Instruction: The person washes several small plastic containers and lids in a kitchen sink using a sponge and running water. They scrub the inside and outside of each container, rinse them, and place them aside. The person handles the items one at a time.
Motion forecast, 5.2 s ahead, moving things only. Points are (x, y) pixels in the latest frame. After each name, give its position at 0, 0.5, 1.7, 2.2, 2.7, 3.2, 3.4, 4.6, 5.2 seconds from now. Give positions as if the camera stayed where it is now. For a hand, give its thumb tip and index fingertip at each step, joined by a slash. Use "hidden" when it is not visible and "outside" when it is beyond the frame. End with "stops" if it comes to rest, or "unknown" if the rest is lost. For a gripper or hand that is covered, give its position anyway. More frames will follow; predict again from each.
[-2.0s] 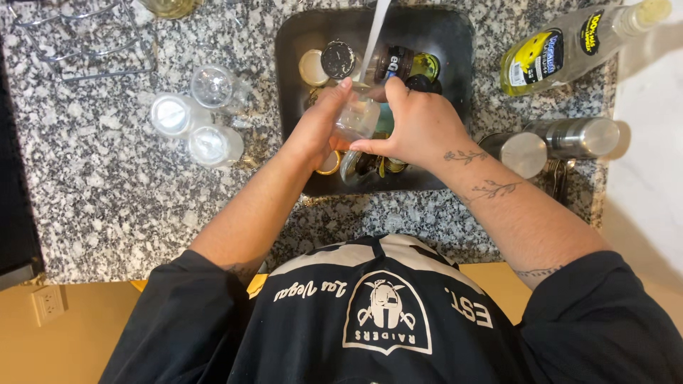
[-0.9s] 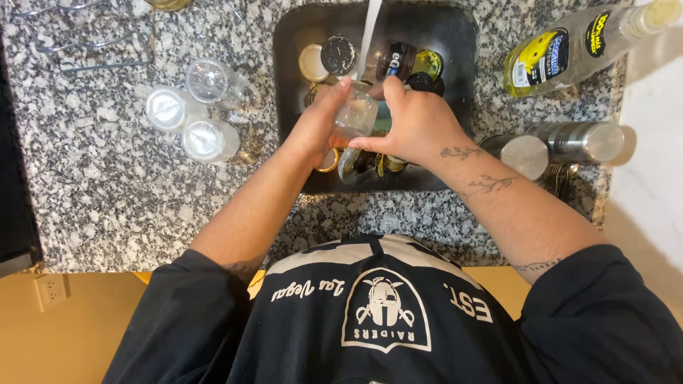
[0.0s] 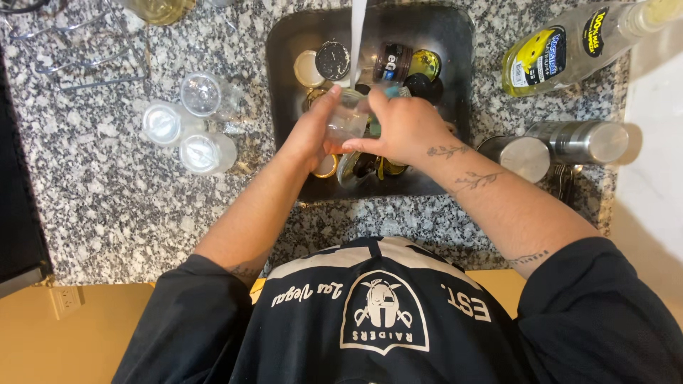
small clear jar with label remnants: (347, 117) (340, 114) (334, 115) (331, 114) (332, 119) (333, 121) (329, 124) (328, 113) (335, 116)
left hand: (338, 82)/(340, 94) (325, 84)/(342, 101) (317, 89)/(344, 107) (307, 98)/(343, 109) (309, 103)/(337, 110) (313, 100)/(339, 109) (307, 103)/(338, 114) (304, 88)/(342, 97) (313, 84)/(351, 103)
right hand: (343, 144)/(372, 110) (335, 141)/(368, 109) (330, 133)/(359, 118) (327, 137)/(355, 112) (332, 146)/(359, 120) (332, 147)/(364, 112) (327, 150)/(351, 121) (326, 145)/(359, 108) (334, 147)/(362, 110)

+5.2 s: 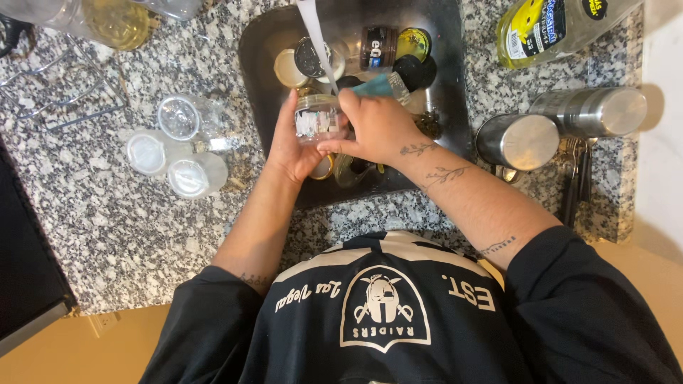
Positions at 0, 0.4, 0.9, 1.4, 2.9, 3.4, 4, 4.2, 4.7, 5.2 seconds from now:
small clear jar with label remnants: (319, 118) (317, 116) (306, 62) (300, 90) (326, 126) (332, 150) (336, 153) (340, 158) (340, 159) (339, 153)
metal knife: hidden hidden (351, 82) (348, 92) (333, 107) hidden hidden hidden hidden hidden
left hand: (291, 88)/(336, 100) (285, 87)/(332, 98) (306, 61)/(299, 46) (293, 88)/(282, 80) (301, 103)/(321, 100) (307, 133)/(329, 129) (314, 133)/(337, 131) (321, 136)/(343, 138) (321, 136)/(344, 139) (319, 130)/(331, 129)
right hand: (321, 153)/(346, 109) (319, 149)/(345, 105) (355, 82)/(350, 105) (314, 93)/(327, 91) (325, 159)/(351, 124) (345, 160)/(359, 153) (342, 175)/(352, 173) (350, 153)/(362, 150) (352, 172)/(361, 175) (347, 182)/(355, 181)

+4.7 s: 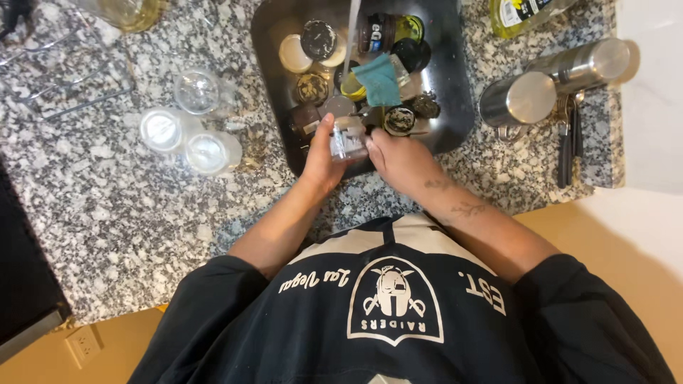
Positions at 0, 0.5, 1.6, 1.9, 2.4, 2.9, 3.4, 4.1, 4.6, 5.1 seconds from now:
left hand: (330, 115)/(350, 120) (328, 110)/(335, 114) (326, 114)/(334, 122) (319, 112)/(338, 117) (326, 116)/(339, 124) (332, 115)/(341, 125) (331, 128)/(337, 107) (328, 122)/(340, 114) (332, 121)/(343, 113) (328, 125)/(332, 108)
right hand: (368, 142)/(374, 148) (363, 152)/(368, 154) (359, 139)/(370, 141) (357, 138)/(369, 141) (358, 144)/(366, 144) (360, 146)/(372, 146) (370, 126)/(377, 135) (354, 139)/(365, 136) (359, 140)/(368, 141) (366, 131)/(375, 130)

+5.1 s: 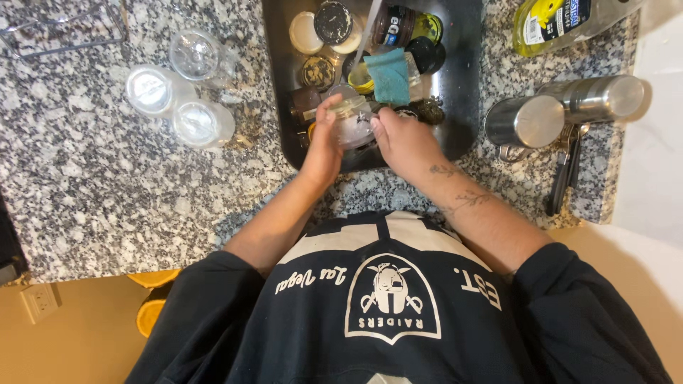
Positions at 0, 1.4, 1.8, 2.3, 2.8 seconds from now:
small clear jar with label remnants: (350, 121) (339, 43) (351, 29) (353, 48) (352, 49)
metal knife: (369, 114) (389, 69) (378, 115) (400, 124) (387, 123)
left hand: (331, 112)/(338, 95) (354, 55)/(318, 22) (372, 45)/(332, 6) (358, 44)/(334, 28) (354, 50)/(333, 29)
right hand: (370, 126)/(378, 126) (388, 80)/(384, 94) (358, 64)/(362, 73) (386, 72)/(379, 74) (363, 51)/(372, 49)

